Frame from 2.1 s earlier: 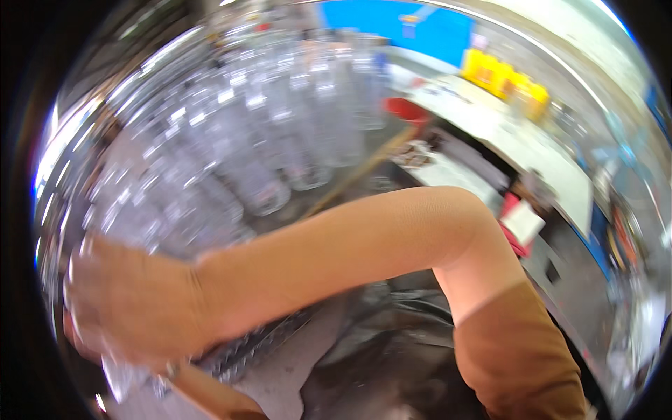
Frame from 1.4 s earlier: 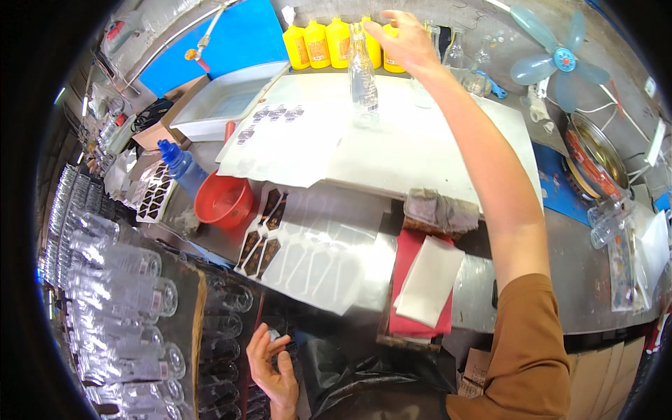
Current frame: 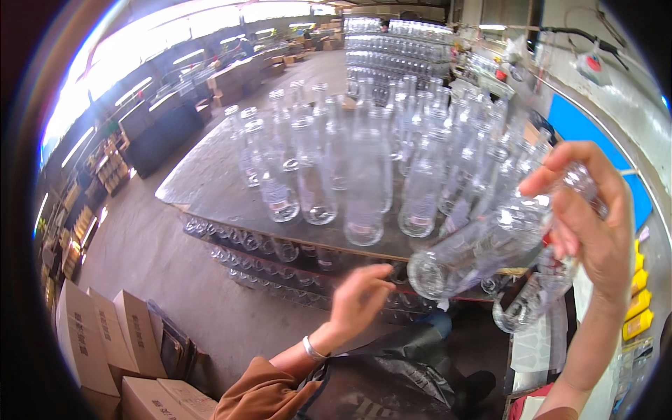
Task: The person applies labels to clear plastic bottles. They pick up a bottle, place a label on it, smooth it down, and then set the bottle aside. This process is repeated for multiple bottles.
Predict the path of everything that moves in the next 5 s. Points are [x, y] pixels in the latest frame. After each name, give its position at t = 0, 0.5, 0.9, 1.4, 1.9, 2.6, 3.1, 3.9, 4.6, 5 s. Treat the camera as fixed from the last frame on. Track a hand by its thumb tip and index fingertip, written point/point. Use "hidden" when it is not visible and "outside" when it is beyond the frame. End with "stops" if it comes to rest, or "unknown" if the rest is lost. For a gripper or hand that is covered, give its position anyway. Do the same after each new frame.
clear bottle: [478, 250] [212, 197] [218, 185] [221, 179] hidden hidden hidden hidden hidden hidden
clear bottle: [539, 289] [263, 222] [247, 203] [238, 192] hidden hidden hidden hidden hidden hidden
clear bottle: hidden hidden hidden hidden hidden hidden [636, 362] [622, 344] [610, 374] [607, 378]
clear bottle: hidden hidden hidden hidden hidden hidden hidden [632, 352] [613, 385] [610, 393]
clear bottle: hidden hidden hidden hidden hidden hidden [634, 371] [634, 366] [610, 410] [606, 418]
clear bottle: hidden hidden hidden hidden hidden hidden [632, 385] [620, 395] outside hidden
left hand: [383, 290]/[387, 273] [183, 198]/[176, 180] [193, 151]/[205, 143] [206, 141]/[209, 136] [183, 154]/[189, 142] [507, 330]/[522, 306] [619, 337]/[627, 323] [652, 339]/[659, 318] [634, 381]/[637, 375] [628, 389]/[636, 380]
right hand: [551, 183]/[548, 163] [185, 148]/[199, 132] [192, 143]/[207, 133] [193, 132]/[207, 119] [176, 159]/[179, 151] [534, 388]/[550, 384] unknown

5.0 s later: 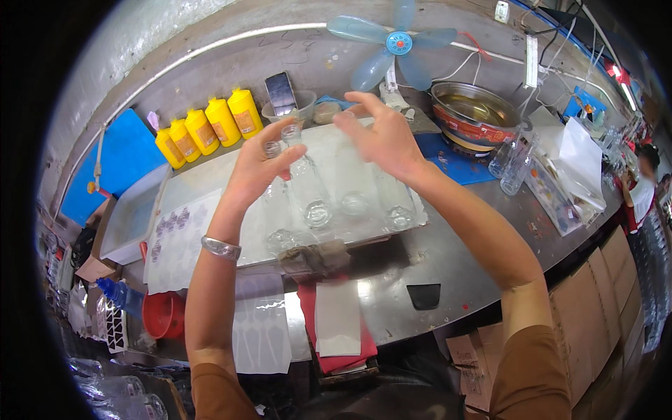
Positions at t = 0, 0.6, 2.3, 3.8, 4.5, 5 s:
clear bottle: hidden hidden [516, 212] [508, 262] [514, 286] [328, 315]
clear bottle: [516, 168] [516, 168] [508, 201] [468, 249] stops
clear bottle: [502, 155] [502, 155] [504, 190] [454, 235] [453, 229] [453, 229]
left hand: [302, 147]/[295, 123] [232, 149]/[224, 136] [212, 156]/[208, 146] unknown
right hand: [334, 122]/[348, 99] [457, 142]/[473, 124] [517, 168]/[518, 169] [469, 212]/[470, 193] [496, 232]/[511, 205] [310, 245]/[314, 222]

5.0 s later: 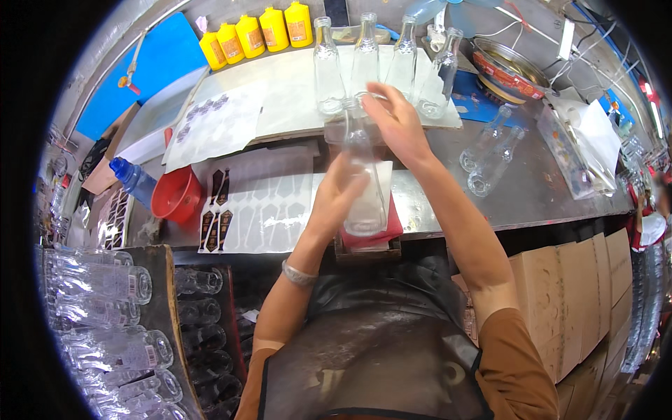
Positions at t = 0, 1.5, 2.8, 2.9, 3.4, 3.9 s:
black squeegee card: [448, 199] [448, 199] [439, 207] [443, 207] [441, 209] [440, 215]
black tie-shaped label: [224, 228] [224, 228] [224, 228] [224, 228] [224, 228] [250, 216]
left hand: [366, 178]/[357, 153] [363, 228]/[343, 181] [214, 200]/[197, 194] [186, 186]/[173, 187] [168, 197]/[164, 204] [288, 262]/[279, 235]
right hand: [366, 101]/[368, 91] [376, 223]/[380, 193] [450, 195]/[445, 194] [454, 195]/[449, 193] [452, 197]/[446, 196] [451, 201]/[445, 199]

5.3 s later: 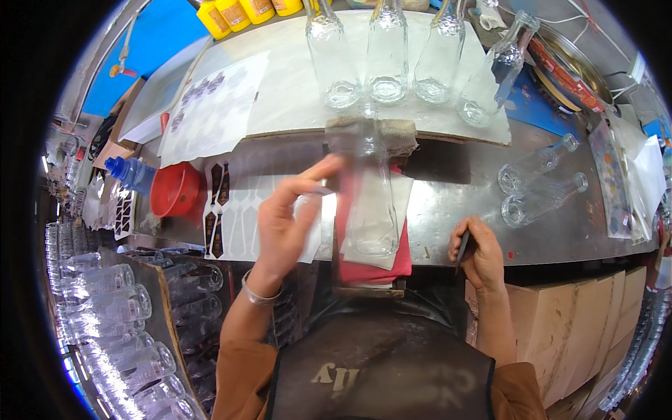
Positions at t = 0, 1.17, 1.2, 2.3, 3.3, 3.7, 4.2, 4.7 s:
black squeegee card: [463, 248] [406, 210] [407, 211] [415, 270] [376, 152] [392, 231] [424, 206] [416, 206]
black tie-shaped label: [328, 189] [378, 209] [378, 210] [376, 206] [379, 208] [379, 208] [377, 212] [376, 215]
left hand: [316, 195]/[324, 191] [371, 195]/[365, 153] [369, 197]/[361, 155] [366, 220]/[354, 179] [375, 226]/[354, 178] [340, 172]/[346, 161] [362, 144]/[371, 155] [357, 148]/[382, 160]
right hand: [474, 218]/[459, 228] [376, 159]/[379, 162] [378, 160]/[379, 162] [387, 223]/[392, 193] [384, 147]/[372, 131] [400, 236]/[389, 219] [413, 157]/[399, 170] [377, 147]/[382, 178]

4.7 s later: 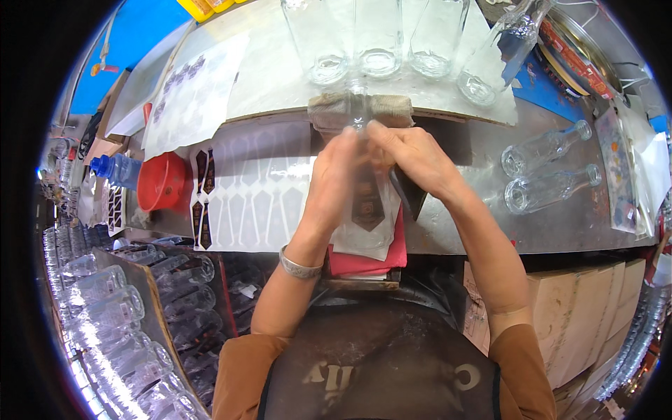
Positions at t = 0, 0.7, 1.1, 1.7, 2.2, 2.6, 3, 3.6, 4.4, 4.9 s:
clear bottle: [365, 184] [367, 183] [365, 188] [363, 188] [366, 187] [367, 185] [368, 184] [366, 168] [367, 176] [367, 176]
black squeegee card: [411, 193] [424, 154] [394, 109] [370, 156] [417, 141] [383, 110] [391, 159] [425, 267] hidden hidden
black tie-shaped label: [366, 202] [368, 197] [370, 197] [370, 197] [370, 197] [370, 197] [370, 197] [360, 176] [361, 184] [361, 184]
left hand: [344, 127]/[374, 139] [354, 121]/[377, 133] [345, 120]/[381, 134] [297, 144]/[324, 135] [361, 207]/[328, 159] [371, 248]/[322, 183] [377, 237]/[332, 177] [380, 239]/[340, 179] [160, 183]/[166, 186] [174, 112]/[167, 122]
right hand: [366, 126]/[373, 159] [427, 142]/[420, 122] [402, 107]/[398, 82] [378, 173]/[364, 153] [405, 155]/[401, 133] [380, 128]/[375, 106] [402, 172]/[392, 151] [404, 217]/[395, 211] [444, 198]/[440, 190] [445, 203]/[443, 191]

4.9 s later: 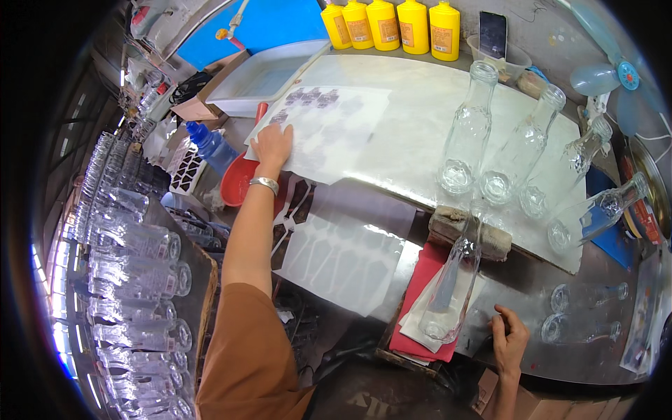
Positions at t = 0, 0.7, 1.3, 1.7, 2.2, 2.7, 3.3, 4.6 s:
translucent printed label: [279, 119] [282, 154] [283, 172] [478, 301] [461, 319] [457, 317] [455, 316] hidden
left hand: [291, 128]/[279, 131] [288, 166]/[288, 149] [281, 171]/[280, 169] [438, 273]/[448, 273] [441, 304]/[455, 281] [439, 301]/[454, 269] [439, 299]/[455, 269] [437, 334]/[429, 274]
right hand: [496, 318]/[498, 307] [457, 347]/[477, 317] [446, 336]/[468, 306] [449, 336]/[468, 309] [457, 335]/[473, 304] [459, 303]/[468, 280] [457, 306]/[467, 280] [436, 324]/[436, 313]

